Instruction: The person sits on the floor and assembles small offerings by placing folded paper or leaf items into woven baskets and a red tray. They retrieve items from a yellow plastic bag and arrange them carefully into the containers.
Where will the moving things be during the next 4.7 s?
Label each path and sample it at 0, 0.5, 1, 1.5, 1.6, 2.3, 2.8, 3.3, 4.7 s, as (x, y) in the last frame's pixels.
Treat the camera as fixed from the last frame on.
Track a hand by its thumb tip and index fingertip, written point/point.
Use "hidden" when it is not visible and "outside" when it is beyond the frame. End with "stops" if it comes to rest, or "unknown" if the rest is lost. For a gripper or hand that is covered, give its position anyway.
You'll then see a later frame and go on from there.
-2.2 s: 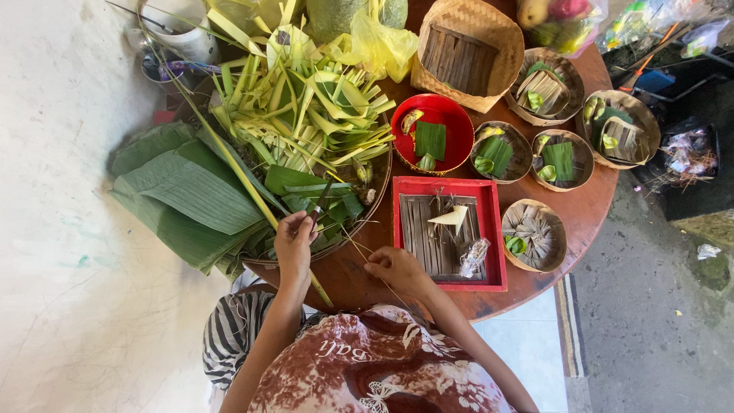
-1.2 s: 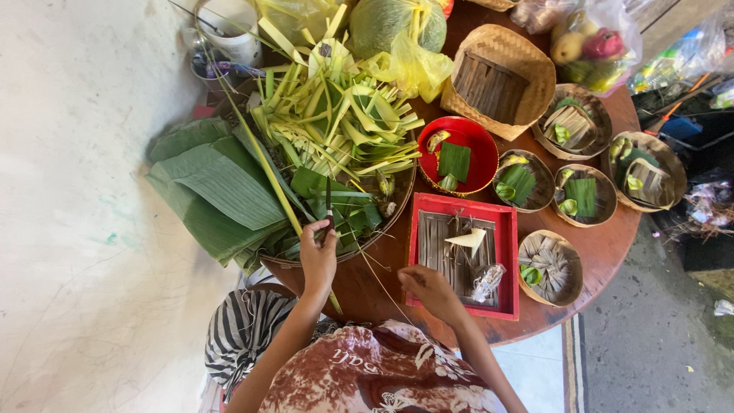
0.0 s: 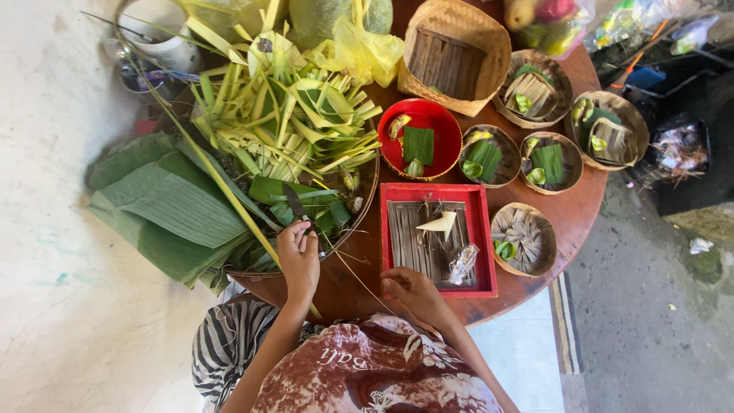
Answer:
dark-handled knife: (297, 210) (303, 209) (310, 217) (304, 218) stops
left hand: (312, 232)/(307, 225) (324, 235)/(318, 226) (319, 244)/(315, 236) (316, 254)/(311, 245) (314, 255)/(308, 247) (283, 259)/(278, 249) (278, 235)/(273, 228) (314, 202)/(309, 193) (243, 44)/(219, 42)
right hand: (386, 284)/(383, 276) (399, 280)/(397, 273) (428, 247)/(427, 241) (388, 274)/(386, 272) (387, 276)/(385, 272) (363, 263)/(361, 260) (412, 238)/(407, 240) (442, 233)/(436, 235) (522, 100)/(521, 99)

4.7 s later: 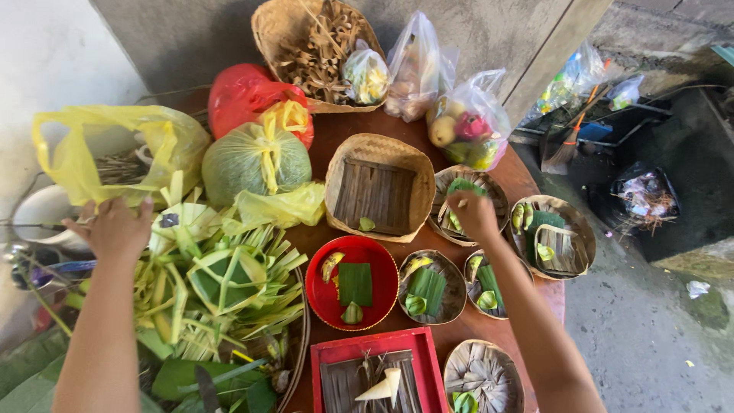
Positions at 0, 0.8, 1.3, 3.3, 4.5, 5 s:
open yellow plastic bag of dried leaf pieces: (124, 153) (124, 153) (124, 170) hidden outside outside
left hand: (148, 202)/(123, 203) (167, 200)/(141, 180) (177, 220)/(169, 211) unknown
right hand: (451, 201)/(450, 199) (475, 145)/(482, 135) (467, 169)/(468, 157) (239, 362)/(228, 309) (252, 411)/(258, 376) (257, 402)/(249, 376)

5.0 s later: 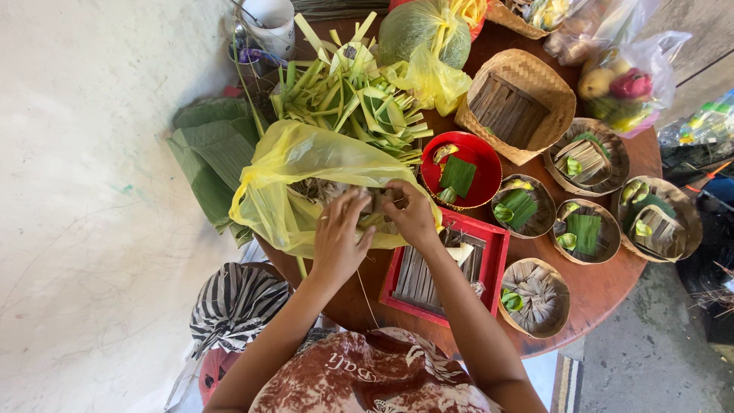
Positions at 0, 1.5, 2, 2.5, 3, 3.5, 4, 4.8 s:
folded dried leaf packet: hidden hidden hidden hidden hidden hidden (389, 240) (405, 235)
left hand: (372, 228)/(365, 201) (357, 224)/(352, 199) (354, 235)/(353, 199) (348, 229)/(348, 194) (368, 238)/(367, 207) (348, 219)/(360, 208) (355, 213)/(347, 179) (400, 254)/(400, 233)
right hand: (386, 204)/(387, 186) (450, 227)/(442, 204) (429, 209)/(419, 195) (388, 223)/(378, 211) (377, 235)/(374, 214) (372, 246)/(382, 229) (392, 249)/(396, 245) (446, 212)/(441, 204)

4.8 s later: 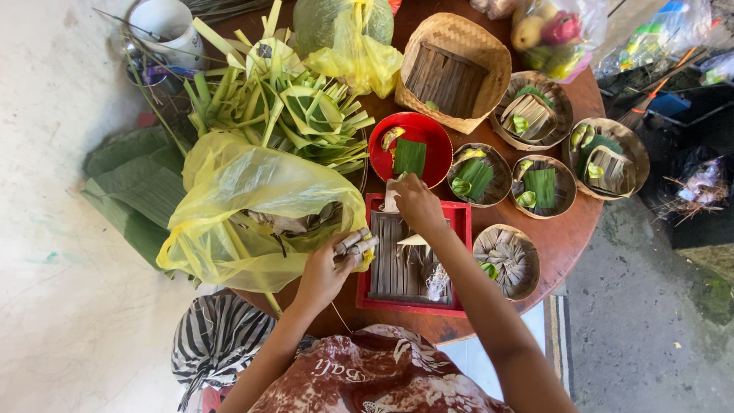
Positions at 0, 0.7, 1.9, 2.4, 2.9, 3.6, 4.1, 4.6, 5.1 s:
open yellow plastic bag of dried leaf pieces: (262, 213) (262, 213) (262, 213) (262, 213) (262, 213) (262, 213) (262, 213) (245, 218) (249, 215)
folded dried leaf packet: (392, 198) (394, 216) (388, 229) stops
folded dried leaf packet: (352, 240) (348, 238) (415, 157) (408, 148) stops
folded dried leaf packet: (362, 247) (353, 258) (357, 238) (373, 232) (391, 224) (487, 176) (479, 176) stops
left hand: (357, 256)/(353, 233) (346, 247)/(354, 231) (355, 231)/(362, 222) (375, 238)/(371, 215) (393, 234)/(384, 207) (362, 229)/(361, 214) (312, 228)/(314, 219) (275, 228)/(277, 221) (255, 244)/(257, 219)
right hand: (399, 199)/(392, 191) (395, 228)/(400, 226) (420, 146)/(425, 138) (392, 200)/(388, 187) (406, 214)/(401, 192) (497, 176)/(509, 168) (493, 169)/(510, 160) (321, 231)/(314, 219) (315, 225)/(307, 218)

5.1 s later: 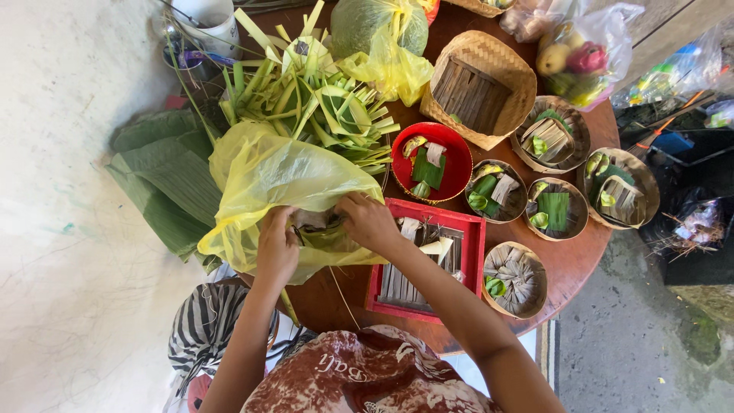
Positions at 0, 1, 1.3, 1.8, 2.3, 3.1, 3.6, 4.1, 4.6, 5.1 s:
folded dried leaf packet: hidden (337, 204) (344, 207) (350, 210) (355, 201) (339, 216) (357, 225) (375, 240) (400, 207) (384, 211)
folded dried leaf packet: hidden (321, 201) (326, 199) (341, 203) (348, 196) (341, 207) (361, 216) (377, 231) (404, 196) (373, 221)
left hand: (290, 231)/(294, 207) (330, 224)/(315, 192) (332, 229)/(316, 204) (329, 226)/(322, 216) (328, 227)/(320, 225) (325, 218)/(321, 207) (329, 219)/(332, 200) (329, 201)/(314, 190) (370, 255)/(359, 246) (383, 225)/(388, 208)
right hand: (346, 219)/(340, 211) (329, 222)/(336, 191) (327, 223)/(339, 194) (334, 228)/(340, 203) (345, 209)/(343, 200) (333, 224)/(341, 212) (350, 229)/(359, 223) (374, 234)/(385, 222) (390, 212)/(395, 200) (396, 240)/(395, 216)

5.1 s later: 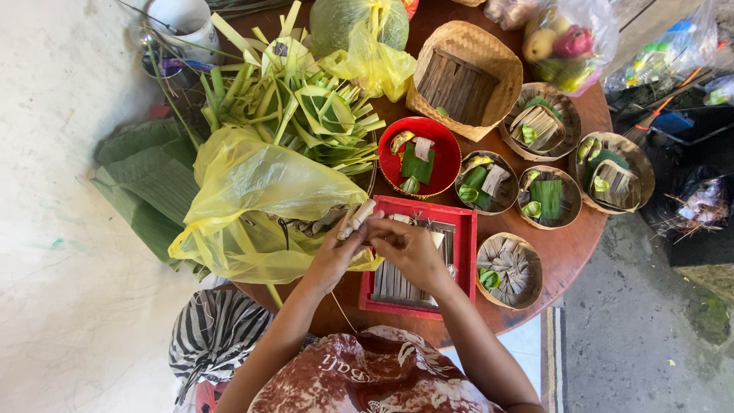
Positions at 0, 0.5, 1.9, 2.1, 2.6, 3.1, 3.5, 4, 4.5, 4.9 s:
folded dried leaf packet: (361, 215) (392, 202) (460, 86) stops
folded dried leaf packet: (350, 226) (365, 212) (415, 178) (490, 124) (550, 132) (551, 113) stops
left hand: (363, 229)/(369, 211) (385, 215)/(392, 207) (413, 194)/(421, 192) (417, 191)/(420, 188) (403, 208)/(410, 205) (386, 217)/(394, 209) (296, 227)/(295, 229) (303, 240)/(304, 216) (315, 240)/(319, 216) (321, 240)/(332, 214)
right hand: (376, 243)/(374, 219) (400, 208)/(399, 185) (431, 178)/(425, 169) (504, 135)/(505, 128) (558, 136)/(561, 134) (574, 127)/(575, 120) (386, 204)/(374, 197) (327, 240)/(347, 224) (332, 234)/(344, 216) (333, 232)/(342, 218)

